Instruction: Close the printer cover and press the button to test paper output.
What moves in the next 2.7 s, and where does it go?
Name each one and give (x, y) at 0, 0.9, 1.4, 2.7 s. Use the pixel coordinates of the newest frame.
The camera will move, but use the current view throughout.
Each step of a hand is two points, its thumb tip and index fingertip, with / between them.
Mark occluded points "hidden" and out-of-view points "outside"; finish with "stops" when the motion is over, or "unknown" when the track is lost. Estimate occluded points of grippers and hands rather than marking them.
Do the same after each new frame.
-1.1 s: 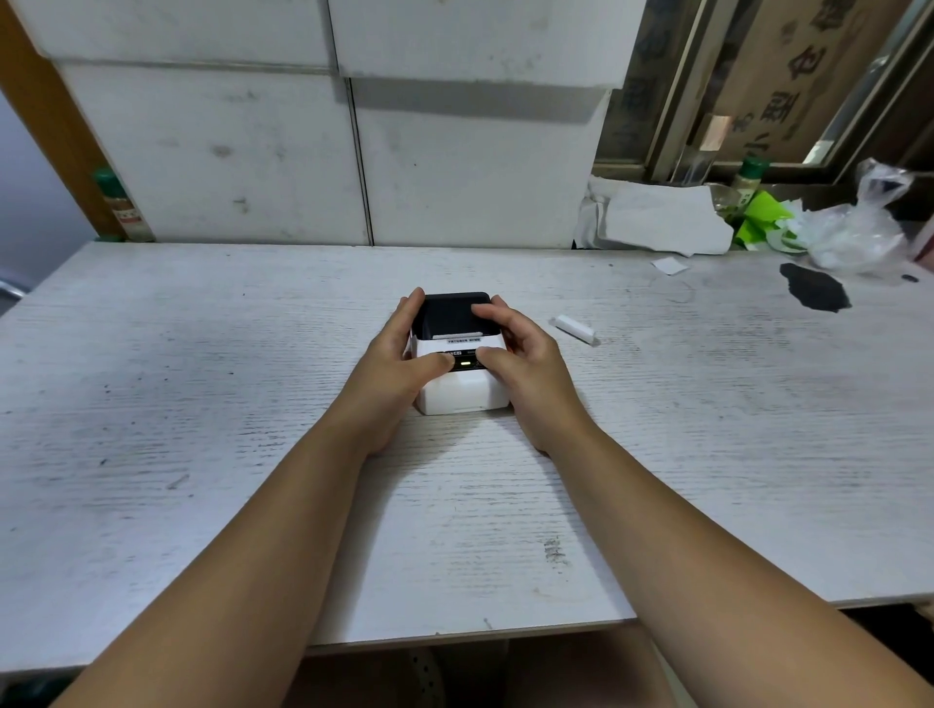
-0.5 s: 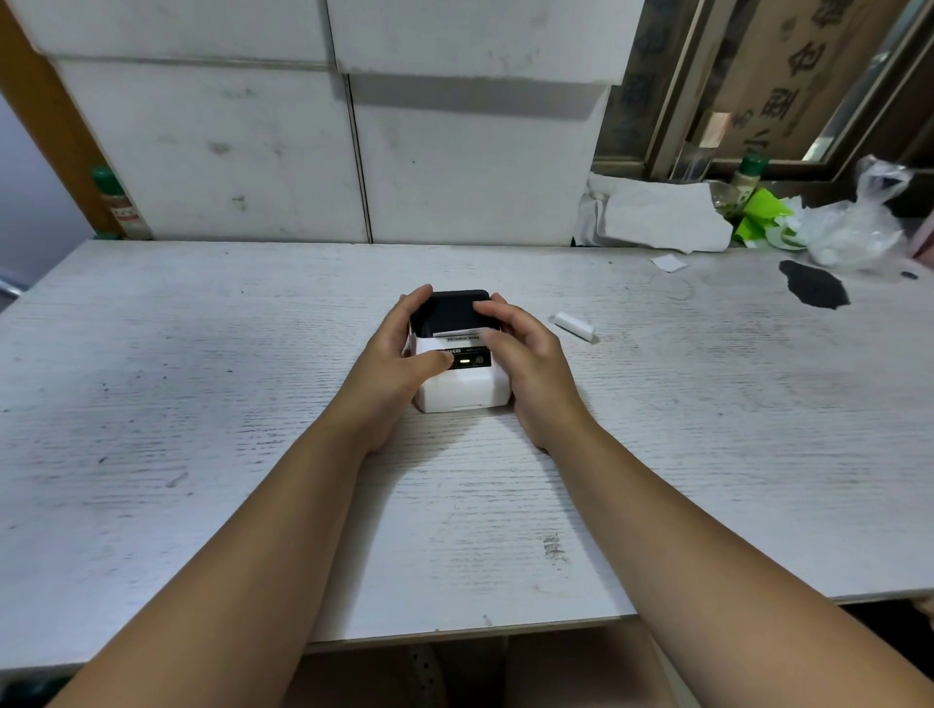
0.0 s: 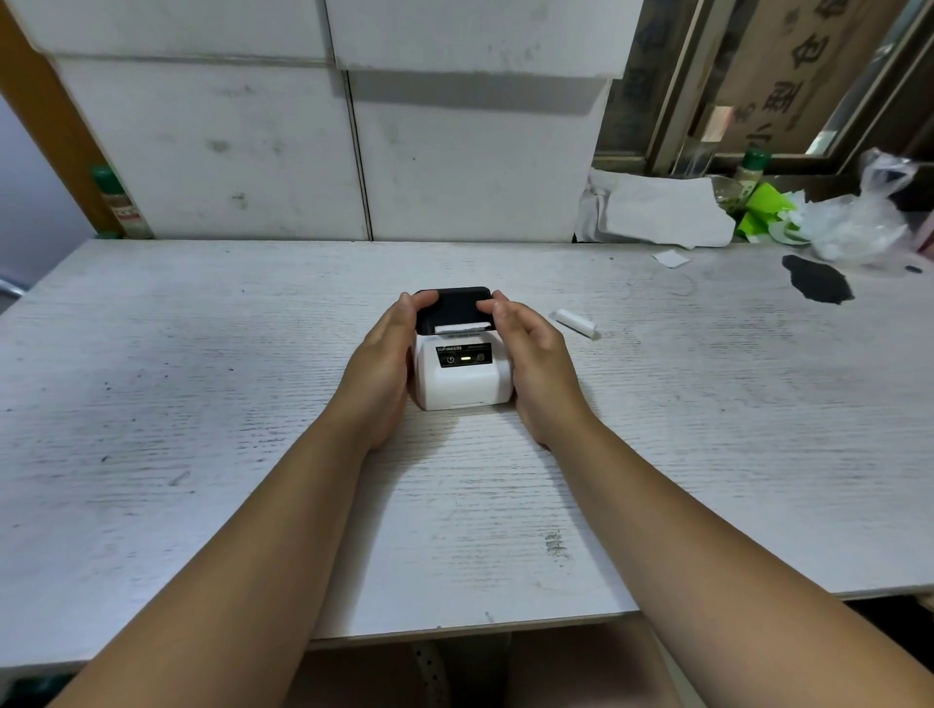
left hand: (413, 295)/(447, 296) (461, 348)/(469, 321) (455, 345)/(468, 318) (430, 297)/(462, 318)
right hand: (481, 299)/(462, 304) (468, 352)/(467, 295) (473, 339)/(474, 294) (484, 316)/(468, 312)

